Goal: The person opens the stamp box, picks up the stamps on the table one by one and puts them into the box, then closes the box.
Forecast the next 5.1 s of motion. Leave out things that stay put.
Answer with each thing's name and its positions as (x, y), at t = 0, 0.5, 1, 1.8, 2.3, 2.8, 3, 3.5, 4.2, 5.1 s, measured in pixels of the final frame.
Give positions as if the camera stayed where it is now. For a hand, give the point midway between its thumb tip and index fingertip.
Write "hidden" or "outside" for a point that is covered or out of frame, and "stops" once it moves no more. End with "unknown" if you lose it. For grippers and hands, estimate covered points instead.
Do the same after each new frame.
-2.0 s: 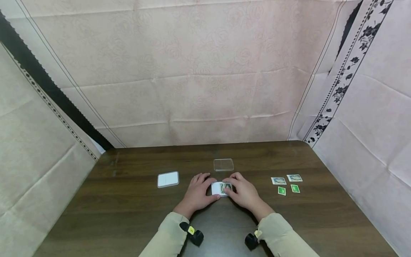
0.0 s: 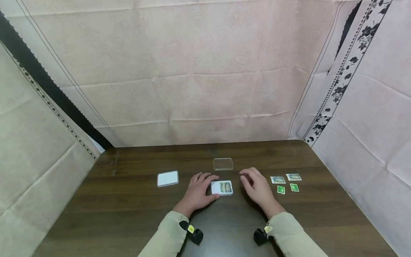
small green stamp: (294, 188) (294, 188) (294, 188) (294, 187) (293, 186) (294, 183) (294, 183) (287, 177) (242, 178) (218, 186)
right hand: (239, 176) (275, 176) (294, 185) (292, 185) (292, 185) (292, 182) (294, 183) (288, 176) (242, 175) (216, 184)

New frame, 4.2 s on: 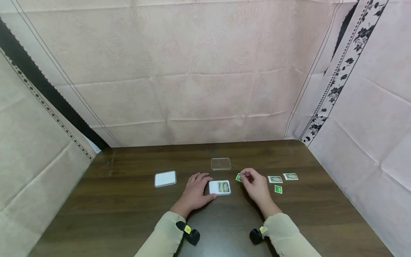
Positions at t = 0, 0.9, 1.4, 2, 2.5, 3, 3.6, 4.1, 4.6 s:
small green stamp: (240, 178) (215, 186) stops
left hand: (213, 187) (212, 186) (213, 186) (213, 186) (212, 186) (206, 172) (208, 165) (212, 164) (212, 167)
right hand: (240, 175) (214, 184) (212, 186) (212, 187) (213, 184) (226, 168) (226, 162) (225, 163) (225, 165)

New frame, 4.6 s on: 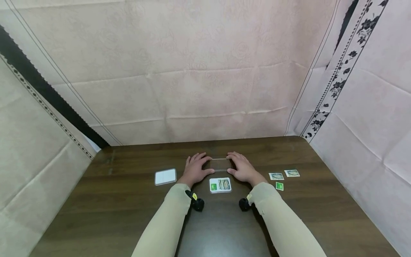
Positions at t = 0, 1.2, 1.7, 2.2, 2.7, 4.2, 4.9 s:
clear plastic lid: (220, 165) (220, 178) (220, 182) stops
left hand: (212, 164) (210, 177) (210, 183) (211, 185) (211, 185) (211, 185) (207, 178)
right hand: (225, 163) (226, 175) (226, 181) (226, 183) (226, 183) (225, 183) (214, 191)

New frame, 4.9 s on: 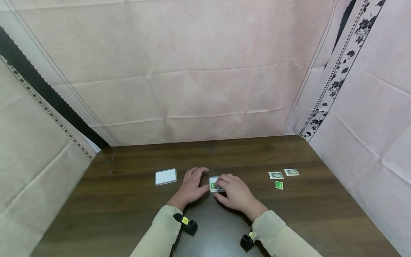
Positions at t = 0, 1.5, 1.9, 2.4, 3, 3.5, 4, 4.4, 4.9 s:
white stamp box base: (220, 184) (275, 155) stops
clear plastic lid: (220, 183) (275, 155) stops
small green stamp: (214, 186) (268, 155) stops
white stamp box base: (166, 177) (166, 177) (166, 177) (166, 177) (166, 177) (166, 177) (174, 179) (190, 181) (206, 183)
clear plastic lid: (166, 176) (166, 176) (166, 176) (166, 176) (166, 176) (166, 176) (174, 178) (190, 180) (206, 182)
right hand: (214, 191) (263, 159) (264, 158) (240, 157) (199, 169) (197, 171) (196, 174) (198, 178) (211, 182)

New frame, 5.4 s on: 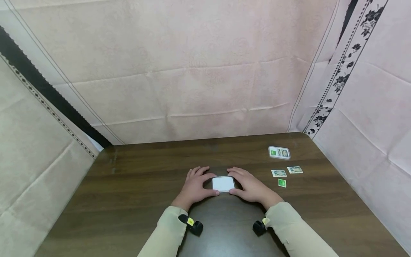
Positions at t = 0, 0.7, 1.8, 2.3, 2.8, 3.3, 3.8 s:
clear plastic lid: (223, 183) (224, 183) (222, 165) stops
left hand: (216, 184) (217, 182) (213, 165) (213, 161) (212, 160) (212, 169) (216, 182)
right hand: (226, 183) (228, 180) (226, 163) (225, 161) (226, 158) (230, 170) (231, 181)

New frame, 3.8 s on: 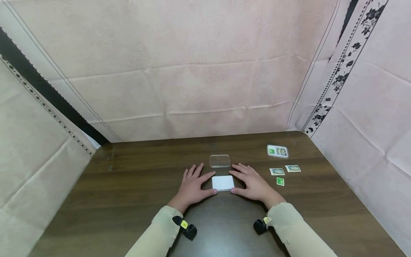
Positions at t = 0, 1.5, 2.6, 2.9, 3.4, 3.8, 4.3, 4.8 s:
right hand: (229, 180) (273, 171) (274, 168) (275, 170) (276, 166) (274, 170) stops

